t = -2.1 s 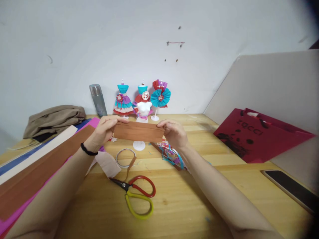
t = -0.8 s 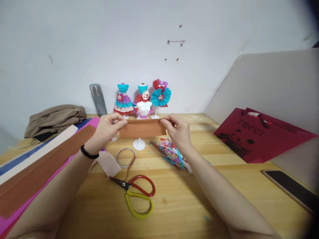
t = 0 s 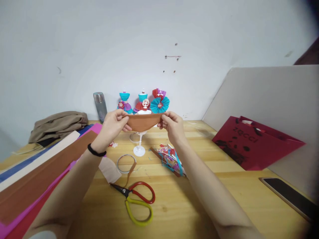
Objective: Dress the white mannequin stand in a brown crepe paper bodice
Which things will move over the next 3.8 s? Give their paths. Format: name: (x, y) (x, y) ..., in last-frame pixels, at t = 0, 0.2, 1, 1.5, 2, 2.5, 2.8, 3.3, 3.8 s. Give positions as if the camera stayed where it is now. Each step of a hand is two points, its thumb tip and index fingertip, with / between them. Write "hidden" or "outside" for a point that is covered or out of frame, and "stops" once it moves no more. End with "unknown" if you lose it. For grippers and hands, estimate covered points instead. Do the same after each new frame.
brown crepe paper strip: (143, 122) (144, 121) (142, 120) (143, 122) (143, 123) (116, 128) (117, 135) (114, 140) (113, 140)
left hand: (131, 118)/(130, 118) (132, 117)/(130, 117) (131, 115)/(128, 115) (132, 119)/(130, 118) (130, 118)/(125, 118) (112, 111)/(111, 111) (116, 117)/(115, 120) (115, 124)/(114, 128) (116, 124)/(114, 130)
right hand: (161, 116)/(163, 118) (160, 115)/(162, 118) (158, 113)/(159, 115) (159, 114)/(160, 115) (157, 118)/(158, 119) (145, 131)/(145, 125) (137, 138)/(138, 135) (137, 139)/(140, 137) (137, 138)/(141, 137)

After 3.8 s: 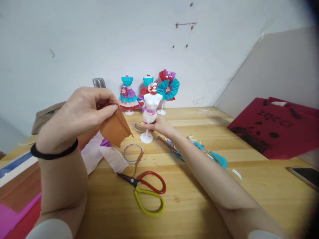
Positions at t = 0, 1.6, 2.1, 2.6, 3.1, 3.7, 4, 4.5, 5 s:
brown crepe paper strip: (116, 127) (139, 128) (151, 119) (156, 113) (156, 112) stops
white mannequin stand: (150, 118) hidden (151, 124) stops
left hand: (118, 107)/(116, 115) (139, 111)/(136, 115) (141, 101)/(137, 102) (141, 103)/(138, 100) (145, 105)/(140, 105) (147, 104)/(140, 105) (148, 106)/(140, 104) (147, 108)/(144, 102) (147, 106)/(144, 104)

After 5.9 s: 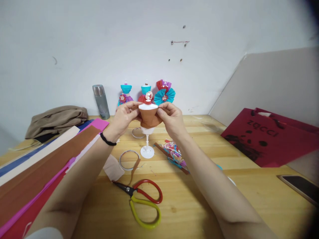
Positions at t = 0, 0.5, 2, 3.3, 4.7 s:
brown crepe paper strip: (150, 118) (152, 115) (160, 120) (157, 113) (154, 103)
white mannequin stand: (148, 130) (149, 128) (158, 133) (158, 131) (144, 122)
left hand: (146, 112)/(144, 107) (146, 111)/(140, 101) (159, 118)/(156, 117) (165, 122)/(159, 110) (145, 109)/(145, 99)
right hand: (156, 110)/(158, 111) (158, 107)/(160, 111) (164, 107)/(165, 111) (168, 103)/(168, 108) (157, 106)/(161, 111)

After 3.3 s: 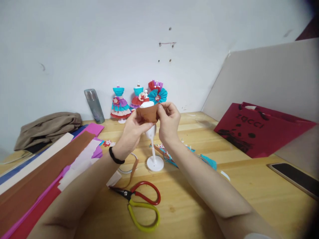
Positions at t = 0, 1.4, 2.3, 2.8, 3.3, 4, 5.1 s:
brown crepe paper strip: (149, 114) (145, 104) (148, 106) (147, 106) (147, 106) (147, 108) (144, 108)
white mannequin stand: (151, 132) (135, 124) (139, 126) (139, 125) (140, 125) (140, 127) (136, 127)
left hand: (157, 123)/(150, 111) (135, 112)/(136, 102) (141, 113)/(139, 106) (142, 112)/(138, 107) (142, 112)/(139, 108) (147, 114)/(140, 110) (143, 113)/(137, 108)
right hand: (158, 104)/(159, 108) (147, 108)/(152, 112) (144, 111)/(147, 110) (143, 111)/(147, 112) (142, 111)/(144, 107) (141, 113)/(141, 109) (145, 116)/(149, 111)

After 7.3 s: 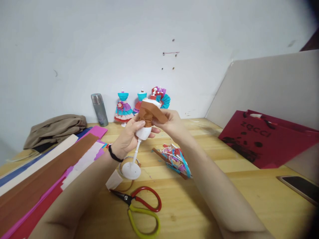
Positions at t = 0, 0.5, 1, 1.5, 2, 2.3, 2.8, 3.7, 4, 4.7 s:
brown crepe paper strip: (151, 114) (153, 116) (155, 119) (152, 117) (153, 120) (153, 122) (153, 114) (152, 114) (160, 108) (152, 112)
white mannequin stand: (144, 133) (146, 134) (144, 133) (143, 134) (144, 136) (144, 138) (139, 124) (135, 126) (149, 123) (147, 131)
left hand: (149, 121)/(150, 114) (152, 123)/(153, 114) (152, 130)/(154, 124) (149, 125)/(151, 120) (147, 126)/(154, 125) (148, 131)/(156, 129) (151, 125)/(149, 110) (143, 122)/(146, 107) (150, 128)/(148, 105) (145, 117)/(139, 109)
right hand: (148, 121)/(153, 121) (149, 124)/(155, 126) (157, 125)/(166, 126) (166, 119)/(166, 119) (166, 115)/(166, 118) (165, 113)/(167, 115) (158, 120)/(159, 120) (141, 119)/(142, 120) (151, 113)/(150, 113) (149, 119)/(146, 118)

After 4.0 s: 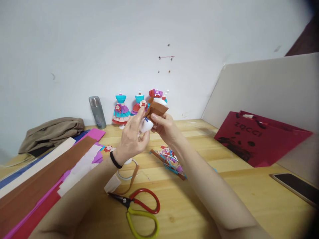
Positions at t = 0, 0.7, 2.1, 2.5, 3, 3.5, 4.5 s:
brown crepe paper strip: (157, 110) (149, 115) (148, 120) (151, 122) (152, 122) (151, 123) (144, 121)
white mannequin stand: (146, 125) (144, 133) (143, 135) (146, 137) (149, 138) (148, 138) (143, 136)
left hand: (148, 130)/(145, 108) (143, 119)/(137, 112) (150, 125)/(149, 125) (154, 128)/(152, 131) (154, 131)/(153, 130) (154, 130)/(153, 131) (143, 128)/(145, 124)
right hand: (149, 115)/(147, 115) (146, 121)/(144, 120) (154, 117)/(151, 114) (158, 116)/(157, 118) (156, 115)/(158, 115) (156, 116)/(156, 119) (157, 111)/(159, 112)

